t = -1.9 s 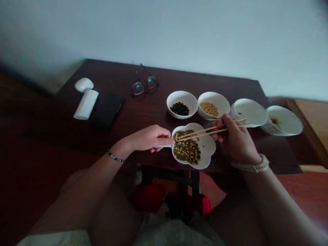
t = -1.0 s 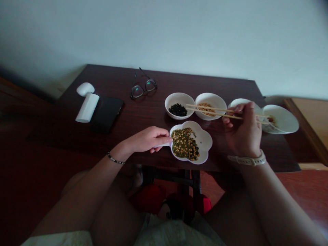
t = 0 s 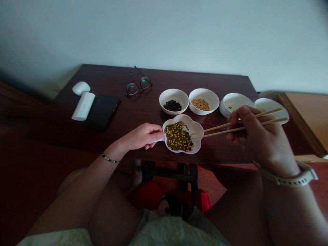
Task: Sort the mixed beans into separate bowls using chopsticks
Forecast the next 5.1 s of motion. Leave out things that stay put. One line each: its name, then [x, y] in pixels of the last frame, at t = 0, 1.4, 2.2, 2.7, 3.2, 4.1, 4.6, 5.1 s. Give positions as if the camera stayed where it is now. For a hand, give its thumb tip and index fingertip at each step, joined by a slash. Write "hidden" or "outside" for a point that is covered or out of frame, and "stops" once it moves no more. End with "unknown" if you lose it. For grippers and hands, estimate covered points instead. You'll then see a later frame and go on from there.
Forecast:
pair of wooden chopsticks: [235, 127] [229, 111] [229, 121] [223, 119] [218, 103] [222, 124] [220, 124] [225, 122]
right hand: [240, 106]/[232, 125] [246, 91]/[240, 108] [239, 101]/[235, 117] [232, 100]/[235, 112] [238, 88]/[231, 102] [229, 105]/[227, 119] [229, 105]/[225, 120] [232, 104]/[228, 119]

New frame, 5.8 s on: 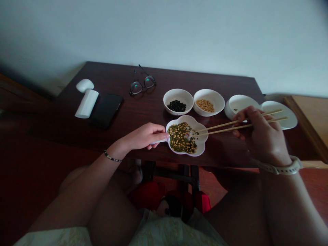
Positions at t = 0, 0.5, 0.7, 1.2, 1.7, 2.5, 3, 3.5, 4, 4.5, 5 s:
pair of wooden chopsticks: [236, 125] [243, 126] [242, 125] [252, 121] [233, 106] [246, 129] [252, 119] [244, 125] [239, 125] stops
right hand: [248, 105]/[241, 121] [251, 107]/[242, 125] [249, 107]/[241, 124] [262, 102]/[254, 119] [263, 89]/[245, 107] [252, 109]/[238, 129] [266, 98]/[253, 119] [247, 105]/[239, 123] [244, 106]/[239, 122] [244, 107]/[239, 122] [242, 106]/[236, 123]

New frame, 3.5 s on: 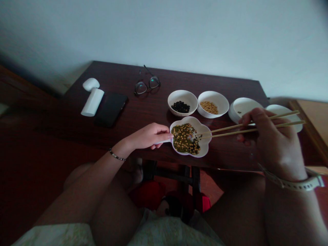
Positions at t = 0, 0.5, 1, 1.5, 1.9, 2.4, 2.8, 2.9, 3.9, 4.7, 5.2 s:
pair of wooden chopsticks: [249, 128] [244, 128] [243, 127] [242, 128] [246, 126] [240, 111] [252, 122] [243, 127] stops
right hand: [252, 109]/[244, 125] [249, 110]/[243, 125] [249, 110]/[243, 125] [248, 109]/[240, 126] [252, 108]/[244, 125] [267, 96]/[252, 113] [262, 101]/[256, 118] [250, 108]/[245, 123] [248, 109]/[243, 125] [245, 110]/[241, 124] [248, 109]/[244, 124]

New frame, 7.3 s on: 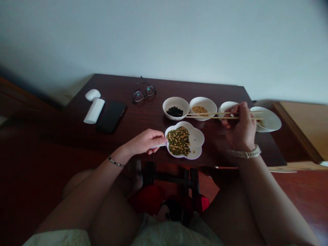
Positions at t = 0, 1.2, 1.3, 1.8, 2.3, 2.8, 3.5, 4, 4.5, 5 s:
pair of wooden chopsticks: [224, 116] [227, 131] [229, 131] [224, 112] [225, 122] [226, 132] [225, 132] [224, 132] [227, 123] [215, 111]
right hand: [244, 99]/[234, 114] [237, 116]/[230, 130] [238, 115]/[232, 129] [246, 99]/[238, 112] [240, 105]/[236, 119] [233, 117]/[227, 130] [233, 116]/[228, 130] [231, 116]/[226, 130] [242, 108]/[239, 121] [232, 99]/[227, 110]

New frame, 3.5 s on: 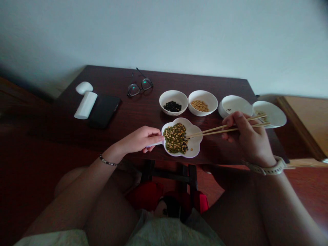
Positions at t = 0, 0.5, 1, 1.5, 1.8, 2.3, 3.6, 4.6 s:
pair of wooden chopsticks: [226, 128] [225, 128] [229, 119] [215, 105] [221, 113] [221, 128] [217, 128] [218, 115]
right hand: [235, 111]/[228, 127] [233, 111]/[227, 126] [245, 102]/[242, 116] [235, 92]/[229, 104] [238, 96]/[237, 110] [231, 111]/[227, 125] [227, 111]/[222, 126] [233, 98]/[230, 111]

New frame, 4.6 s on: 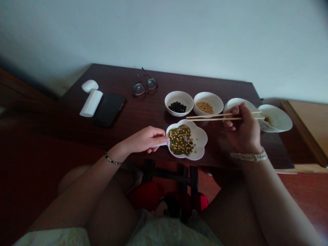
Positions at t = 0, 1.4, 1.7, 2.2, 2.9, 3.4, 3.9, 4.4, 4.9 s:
pair of wooden chopsticks: [224, 118] [226, 121] [226, 107] [232, 113] [235, 133] [236, 124] [223, 106] [231, 126] [226, 129]
right hand: [241, 101]/[238, 114] [244, 103]/[239, 117] [248, 94]/[241, 107] [253, 96]/[246, 111] [243, 115]/[237, 130] [257, 105]/[253, 120] [245, 91]/[238, 105] [240, 105]/[237, 120] [233, 110]/[227, 127]

